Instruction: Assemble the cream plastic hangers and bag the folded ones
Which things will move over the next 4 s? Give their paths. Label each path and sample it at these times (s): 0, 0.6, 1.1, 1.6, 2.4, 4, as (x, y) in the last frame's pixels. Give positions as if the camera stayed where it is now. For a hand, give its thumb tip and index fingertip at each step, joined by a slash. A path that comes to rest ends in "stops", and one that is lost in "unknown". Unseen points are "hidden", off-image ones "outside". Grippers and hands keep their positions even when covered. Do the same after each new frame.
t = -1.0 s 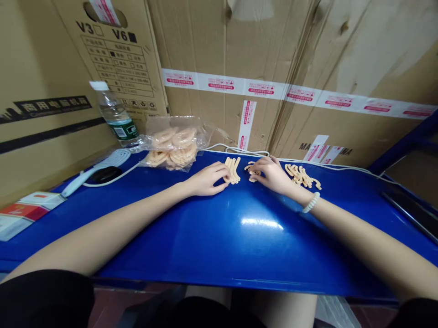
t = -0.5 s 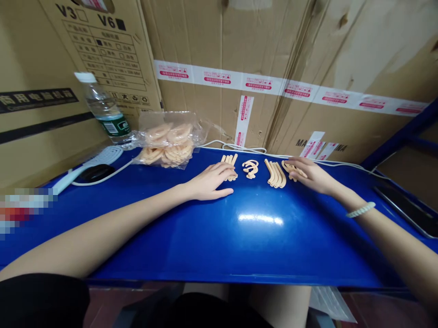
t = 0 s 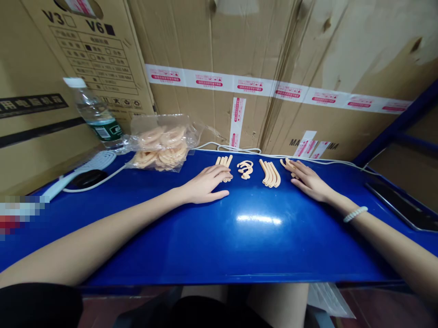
left hand: (228, 192)/(233, 179) (236, 195)/(233, 171) (234, 190)/(233, 170) (233, 188)/(233, 171) (230, 185)/(232, 174) unknown
right hand: (291, 179)/(283, 166) (261, 185)/(259, 166) (282, 302)/(276, 293) (301, 274)/(292, 271) outside unknown

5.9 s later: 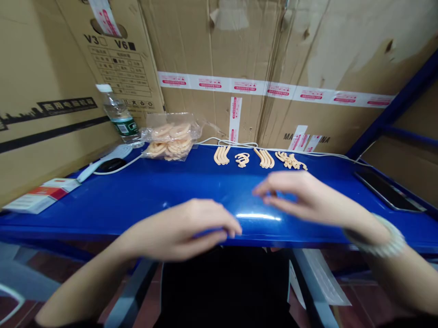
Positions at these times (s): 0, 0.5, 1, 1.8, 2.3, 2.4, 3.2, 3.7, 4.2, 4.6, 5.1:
cream plastic hanger arm: (216, 156) (218, 154) (219, 155) (234, 171) (216, 171) (216, 172) (218, 183) (218, 178) (222, 170) (216, 166) (216, 164)
cream plastic hanger hook: (243, 155) (240, 155) (245, 139) (256, 170) (258, 166) (256, 176) (250, 174) (252, 172) (248, 167) (237, 161) (238, 160)
left hand: (223, 234)/(238, 241) (211, 162)/(220, 159) (214, 164)/(216, 164) (236, 184)/(238, 163) (237, 185)/(225, 180) (237, 186)/(226, 182) (238, 193)/(226, 193) (240, 190)/(228, 186) (240, 188)/(233, 180) (234, 180)/(234, 172) (236, 181)/(236, 174)
right hand: (268, 201)/(256, 199) (237, 157)/(238, 154) (242, 141)/(244, 143) (256, 167)/(250, 166) (246, 180)/(249, 170) (245, 183)/(247, 178) (241, 189)/(245, 186) (237, 186)/(244, 184) (234, 183)/(239, 180) (261, 162)/(258, 158) (258, 165)/(255, 167)

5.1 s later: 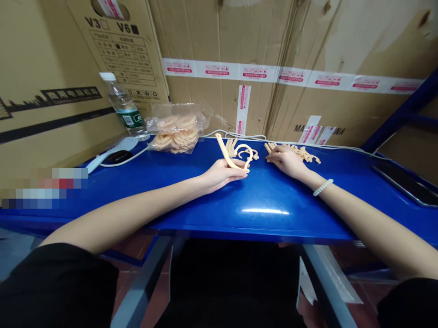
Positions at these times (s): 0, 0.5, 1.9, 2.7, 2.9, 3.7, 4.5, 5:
cream plastic hanger arm: (227, 156) (227, 158) (240, 163) (235, 162) (234, 160) (217, 147) (236, 182) (237, 169)
cream plastic hanger hook: (249, 152) (245, 155) (258, 164) (259, 165) (257, 161) (244, 141) (253, 170) (253, 159)
cream plastic hanger arm: (269, 150) (274, 147) (273, 169) (272, 164) (273, 163) (264, 162) (272, 184) (272, 173)
left hand: (248, 174)/(247, 167) (250, 177)/(248, 169) (253, 187)/(248, 174) (253, 185)/(243, 173) (253, 183)/(242, 172) (237, 155)/(230, 154) (224, 180)/(223, 178) (226, 168)/(226, 168)
right hand: (269, 158)/(266, 160) (283, 143)/(280, 142) (254, 188)/(253, 181) (254, 185)/(253, 177) (253, 184)/(253, 175) (271, 164)/(271, 160) (290, 184)/(289, 181) (288, 175)/(289, 174)

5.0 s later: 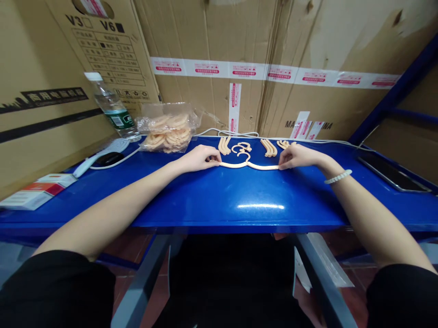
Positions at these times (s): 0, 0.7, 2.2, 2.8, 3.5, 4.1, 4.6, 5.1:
cream plastic hanger hook: (245, 145) (245, 145) (245, 145) (245, 145) (245, 145) (245, 145) (245, 142) (250, 132)
left hand: (220, 164)/(220, 164) (219, 158)/(220, 156) (215, 154)/(220, 155) (211, 154)/(219, 155) (209, 155)/(221, 147) (209, 156)/(221, 146) (209, 156)/(223, 150) (214, 155)/(219, 155)
right hand: (280, 169)/(281, 168) (280, 168)/(282, 165) (279, 168)/(284, 166) (284, 167)/(286, 165) (295, 164)/(286, 164) (287, 150)/(280, 150) (251, 148)/(247, 143) (250, 135)/(250, 135)

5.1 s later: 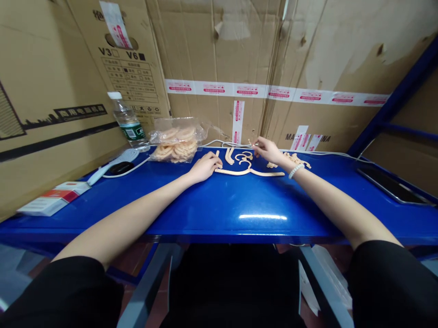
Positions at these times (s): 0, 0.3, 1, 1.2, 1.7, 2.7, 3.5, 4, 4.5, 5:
cream plastic hanger arm: (218, 155) (215, 147) (234, 161) (233, 161) (225, 169) (226, 173) (234, 164) (231, 164) stops
cream plastic hanger hook: (253, 147) (261, 143) (263, 149) (266, 152) (255, 160) (255, 164) (248, 163) stops
left hand: (217, 165)/(222, 166) (218, 159)/(223, 162) (239, 174)/(234, 165) (240, 175)/(231, 152) (244, 178)/(233, 177) (246, 183)/(235, 182) (249, 189)/(242, 177) (248, 184)/(240, 177) stops
right hand: (252, 148)/(252, 147) (264, 146)/(266, 144) (255, 163)/(263, 159) (253, 168)/(256, 164) (248, 173)/(251, 174) (245, 179)/(251, 176) (247, 174)/(245, 173) (268, 166)/(263, 168) (270, 151)/(266, 151) (264, 154)/(264, 156)

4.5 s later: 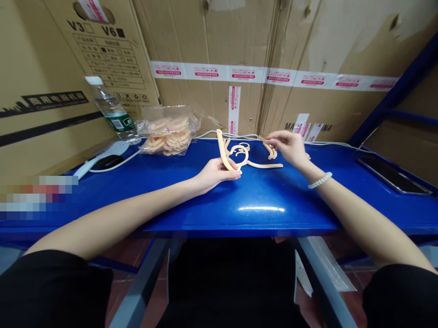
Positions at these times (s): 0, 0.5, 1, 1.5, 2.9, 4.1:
cream plastic hanger arm: (224, 154) (223, 155) (218, 157) (218, 158) (215, 150) (229, 168)
cream plastic hanger hook: (244, 151) (242, 153) (234, 159) (231, 161) (230, 143) (244, 155)
cream plastic hanger arm: (266, 141) (258, 151) (258, 142) (258, 153) (260, 157) (264, 170)
left hand: (242, 176)/(235, 169) (242, 177)/(237, 168) (242, 178)/(237, 171) (241, 177)/(237, 171) (237, 164)/(230, 161) (217, 168)/(216, 162)
right hand: (269, 141)/(265, 140) (261, 143)/(261, 145) (256, 159)/(260, 144) (246, 172)/(247, 162) (255, 161)/(257, 156) (276, 168)/(274, 166)

